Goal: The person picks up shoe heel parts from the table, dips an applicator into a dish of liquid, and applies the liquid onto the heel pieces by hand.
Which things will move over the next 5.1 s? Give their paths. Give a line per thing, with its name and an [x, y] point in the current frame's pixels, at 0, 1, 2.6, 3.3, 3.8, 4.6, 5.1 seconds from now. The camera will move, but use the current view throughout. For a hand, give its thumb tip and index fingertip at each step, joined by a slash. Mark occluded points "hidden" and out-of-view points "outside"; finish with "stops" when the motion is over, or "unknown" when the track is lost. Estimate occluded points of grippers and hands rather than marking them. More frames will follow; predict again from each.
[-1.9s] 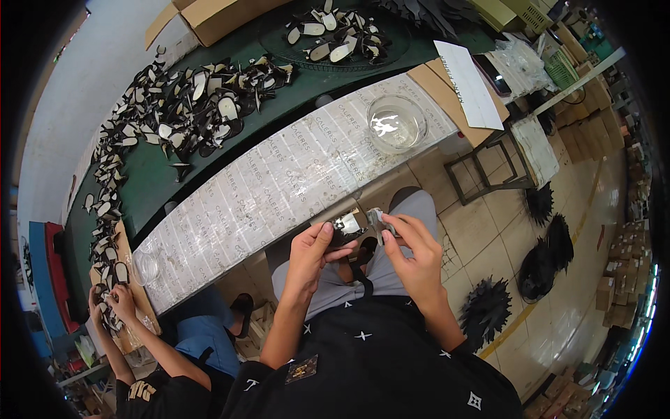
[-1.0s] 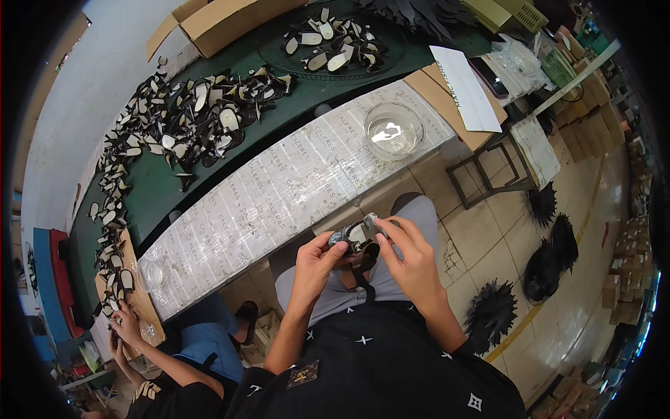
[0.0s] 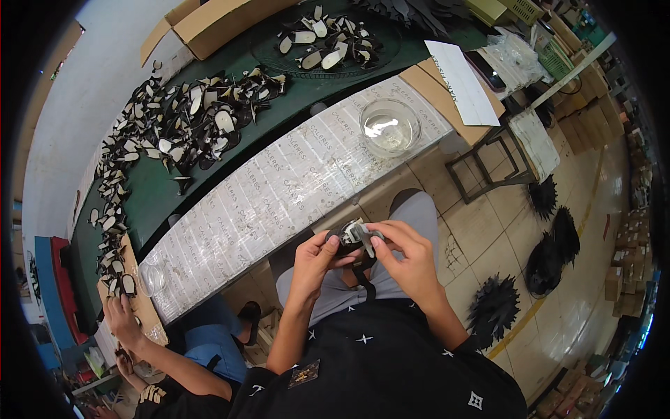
small grey applicator: [362, 235] [408, 230] [381, 221] [382, 224] [382, 223] [387, 226] [396, 229]
black and white shoe heel: [347, 237] [327, 259] hidden hidden hidden hidden hidden
black and white shoe heel: hidden hidden [228, 115] [307, 185] [290, 167] [300, 172] [345, 221]
left hand: [335, 235]/[347, 235] [329, 250]/[350, 245] [234, 123]/[231, 119] [309, 200]/[306, 192] [298, 179]/[297, 172] [294, 178]/[286, 166] [334, 227]/[334, 213]
right hand: [377, 240]/[372, 226] [427, 226]/[417, 218] [393, 223]/[385, 218] [395, 224]/[387, 220] [395, 223]/[386, 218] [397, 226]/[389, 221] [409, 238]/[408, 222]

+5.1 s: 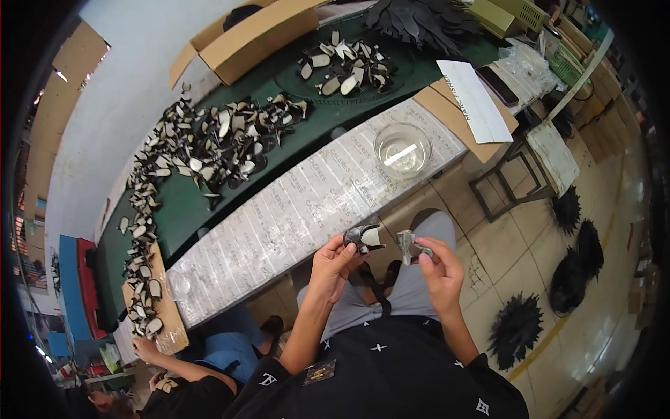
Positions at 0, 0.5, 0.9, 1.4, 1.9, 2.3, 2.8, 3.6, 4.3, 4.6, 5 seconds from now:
small grey applicator: [410, 246] [393, 254] [407, 248] [374, 240] [336, 254] [377, 247] [388, 257] [377, 243] [397, 236] [399, 244] [382, 242]
black and white shoe heel: [363, 239] [377, 264] [390, 259] [356, 244] [320, 257] [368, 239] [367, 242] stops
left hand: [353, 243]/[354, 231] [360, 248]/[371, 238] [376, 258]/[386, 250] [342, 249]/[352, 237] [309, 266]/[314, 247] [355, 246]/[360, 231] [356, 248]/[361, 234] [364, 250]/[367, 234] [365, 250]/[368, 237] [359, 246]/[366, 236] [366, 251]/[368, 237]
right hand: [422, 255]/[422, 240] [403, 267]/[404, 250] [418, 260]/[420, 242] [390, 238]/[390, 223] [354, 265]/[346, 250] [387, 267]/[382, 252] [405, 254]/[395, 242] [392, 258]/[388, 241] [409, 247]/[408, 230] [408, 249]/[408, 231] [395, 253]/[392, 236]

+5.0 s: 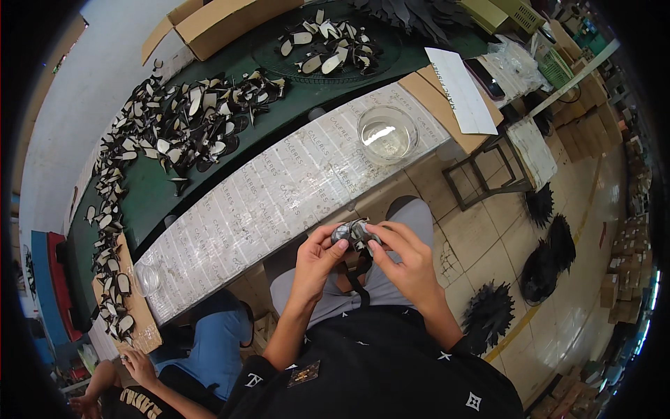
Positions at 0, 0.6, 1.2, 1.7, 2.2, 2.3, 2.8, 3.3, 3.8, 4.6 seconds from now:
small grey applicator: [362, 233] [370, 224] [384, 229] [365, 232] [368, 235] [373, 234] [386, 229] [378, 232] [364, 235] [377, 227]
right hand: [377, 244]/[373, 226] [379, 239]/[377, 221] [393, 235]/[393, 218] [378, 247]/[376, 230] [380, 250]/[379, 232] [381, 249]/[381, 231] [391, 243]/[393, 224] [385, 248]/[387, 230] [376, 248]/[374, 230] [384, 242]/[384, 224]

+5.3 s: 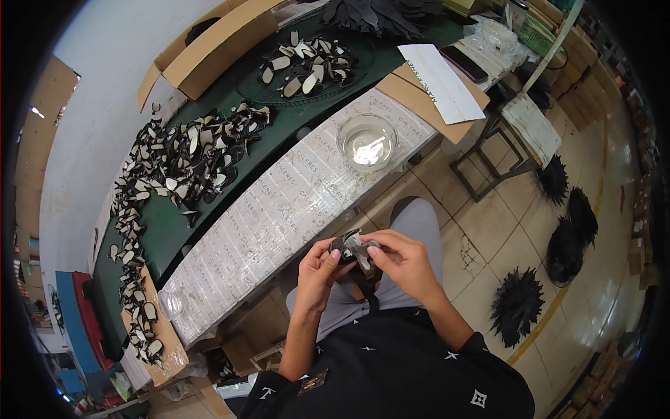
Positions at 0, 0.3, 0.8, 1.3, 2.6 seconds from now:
small grey applicator: [360, 249] [372, 247] [421, 239] hidden [405, 247]
black and white shoe heel: [345, 246] [354, 243] [381, 239] [414, 285] hidden
left hand: [336, 251]/[340, 241] [343, 248]/[349, 237] [366, 246]/[370, 232] [428, 289]/[432, 263] [263, 226]/[270, 223]
right hand: [373, 251]/[367, 238] [387, 248]/[378, 236] [442, 228]/[426, 221] [415, 250]/[404, 245] [416, 244]/[407, 236]

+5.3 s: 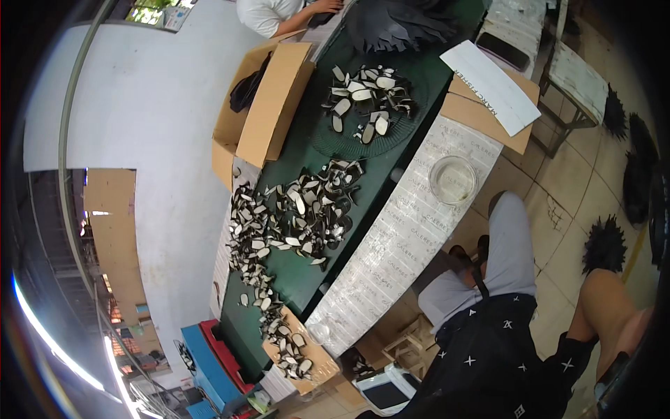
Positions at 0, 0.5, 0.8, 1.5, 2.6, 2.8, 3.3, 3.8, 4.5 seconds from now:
small grey applicator: hidden hidden hidden hidden hidden hidden [562, 392] [495, 251] [503, 246]
right hand: [631, 317]/[648, 200] [620, 327]/[635, 226] [615, 331]/[633, 237] [589, 349]/[615, 268] [591, 370]/[627, 331] [582, 350]/[612, 306] [553, 384]/[581, 366] [502, 237]/[492, 236] [506, 237]/[497, 237]

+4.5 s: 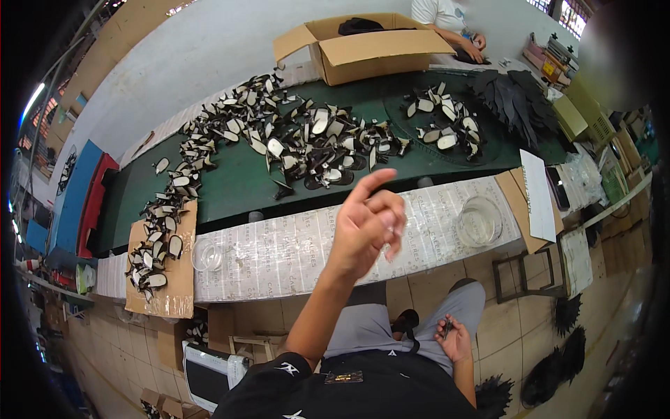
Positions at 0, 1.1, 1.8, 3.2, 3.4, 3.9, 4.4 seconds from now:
left hand: [389, 215]/[386, 171] [441, 284]/[434, 242] [454, 302]/[438, 268] [458, 321]/[460, 263] [457, 325]/[460, 262] [466, 322]/[459, 264] [467, 325]/[456, 270]

